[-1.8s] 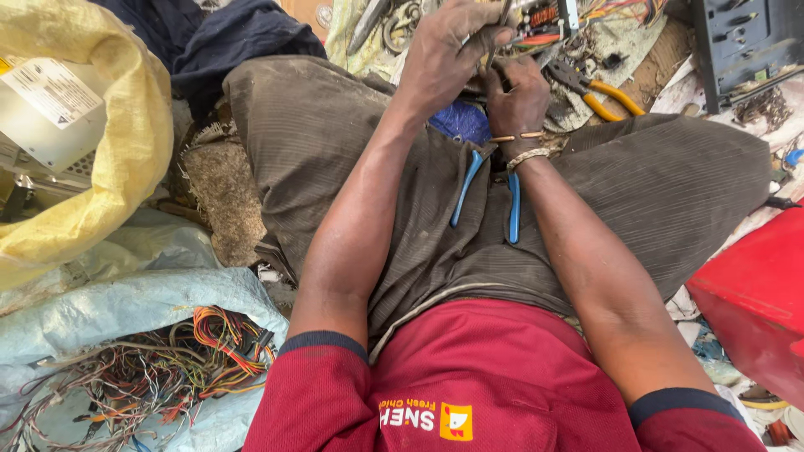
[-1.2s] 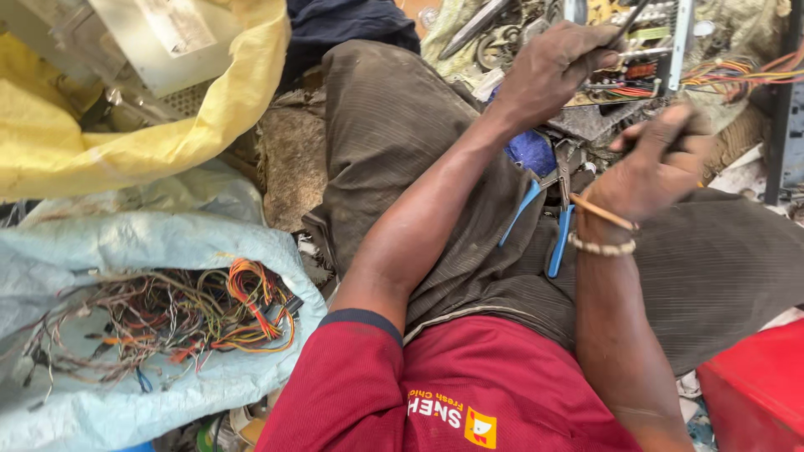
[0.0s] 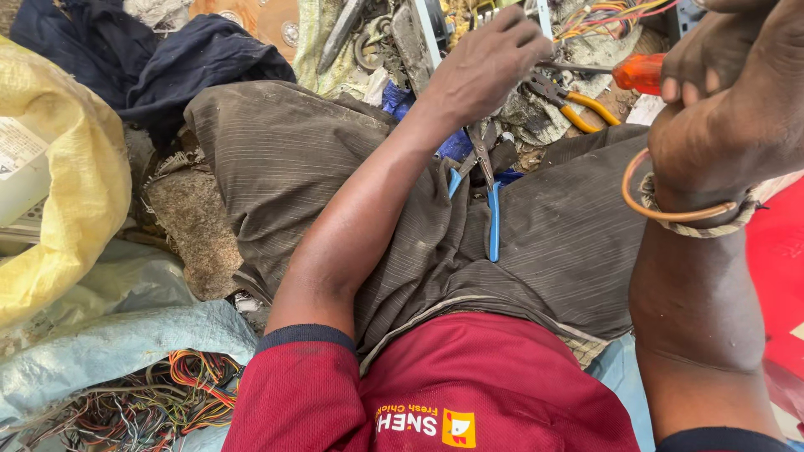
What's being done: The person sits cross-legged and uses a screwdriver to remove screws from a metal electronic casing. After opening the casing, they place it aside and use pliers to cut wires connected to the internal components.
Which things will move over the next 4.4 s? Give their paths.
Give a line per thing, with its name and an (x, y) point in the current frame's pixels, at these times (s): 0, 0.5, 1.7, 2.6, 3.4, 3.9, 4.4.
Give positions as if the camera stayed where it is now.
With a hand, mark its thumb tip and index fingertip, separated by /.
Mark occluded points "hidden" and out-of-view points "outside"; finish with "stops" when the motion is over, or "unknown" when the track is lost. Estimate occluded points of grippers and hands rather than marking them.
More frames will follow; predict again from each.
red-handled screwdriver: (628, 73) (640, 80) (625, 187) (646, 150) (641, 149) (652, 135) (670, 114)
open metal power supply casing with circuit board and wires: (484, 23) (501, 37) (497, 37) (497, 43) (497, 42) (499, 41) (510, 36)
left hand: (528, 57)/(544, 39) (478, 25)/outside (530, 77)/(561, 94) (521, 70)/(557, 84) (530, 71)/(563, 89) (528, 72)/(566, 85) (481, 2)/outside
right hand: (777, 32)/(708, 76) (800, 47)/(738, 79) (626, 206)/(644, 181) (660, 170)/(670, 142) (653, 175)/(658, 147) (672, 164)/(669, 136) (677, 144)/(696, 127)

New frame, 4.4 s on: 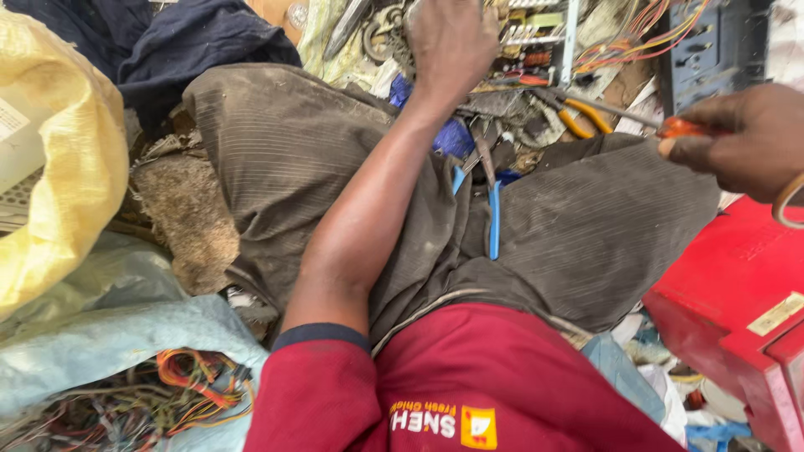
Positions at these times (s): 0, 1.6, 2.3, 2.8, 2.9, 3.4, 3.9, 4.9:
red-handled screwdriver: (660, 124) (655, 99) (652, 100) (659, 89) (648, 85) (604, 80) (632, 84) (630, 88)
open metal power supply casing with circuit board and wires: (525, 38) (523, 41) (505, 44) stops
left hand: (489, 1)/outside (489, 10)/(482, 16) (562, 213)/(545, 199) (603, 89)/(613, 82) (597, 90)/(608, 79) (576, 88)/(593, 77) (581, 85)/(584, 80) (559, 92)/(551, 67)
right hand: (665, 153)/(682, 138) (682, 133)/(683, 99) (652, 119)/(660, 100) (662, 115)/(659, 99) (671, 107)/(667, 83) (670, 117)/(629, 84) (659, 109)/(654, 89) (571, 86)/(592, 86)

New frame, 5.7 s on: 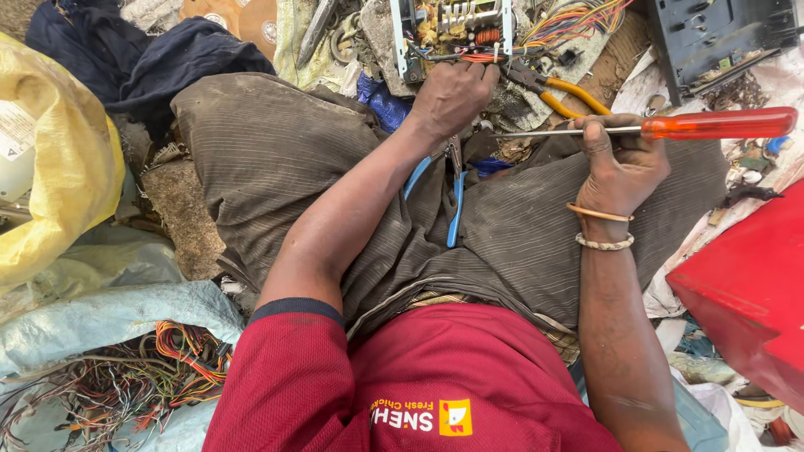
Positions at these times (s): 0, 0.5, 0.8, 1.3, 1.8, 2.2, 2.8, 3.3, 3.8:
red-handled screwdriver: (653, 128) (632, 100) (651, 99) outside outside outside hidden hidden outside
open metal power supply casing with circuit board and wires: (455, 28) (455, 28) (455, 28) (456, 13) (453, 12) (455, 19) (424, 41) (444, 23) (453, 19)
left hand: (480, 73)/(482, 72) (56, 160)/(51, 154) (154, 9)/(139, 5) outside outside outside (421, 20)/outside outside outside
right hand: (591, 124)/(612, 121) (592, 104)/(605, 98) (649, 98)/(665, 77) outside outside outside outside outside unknown

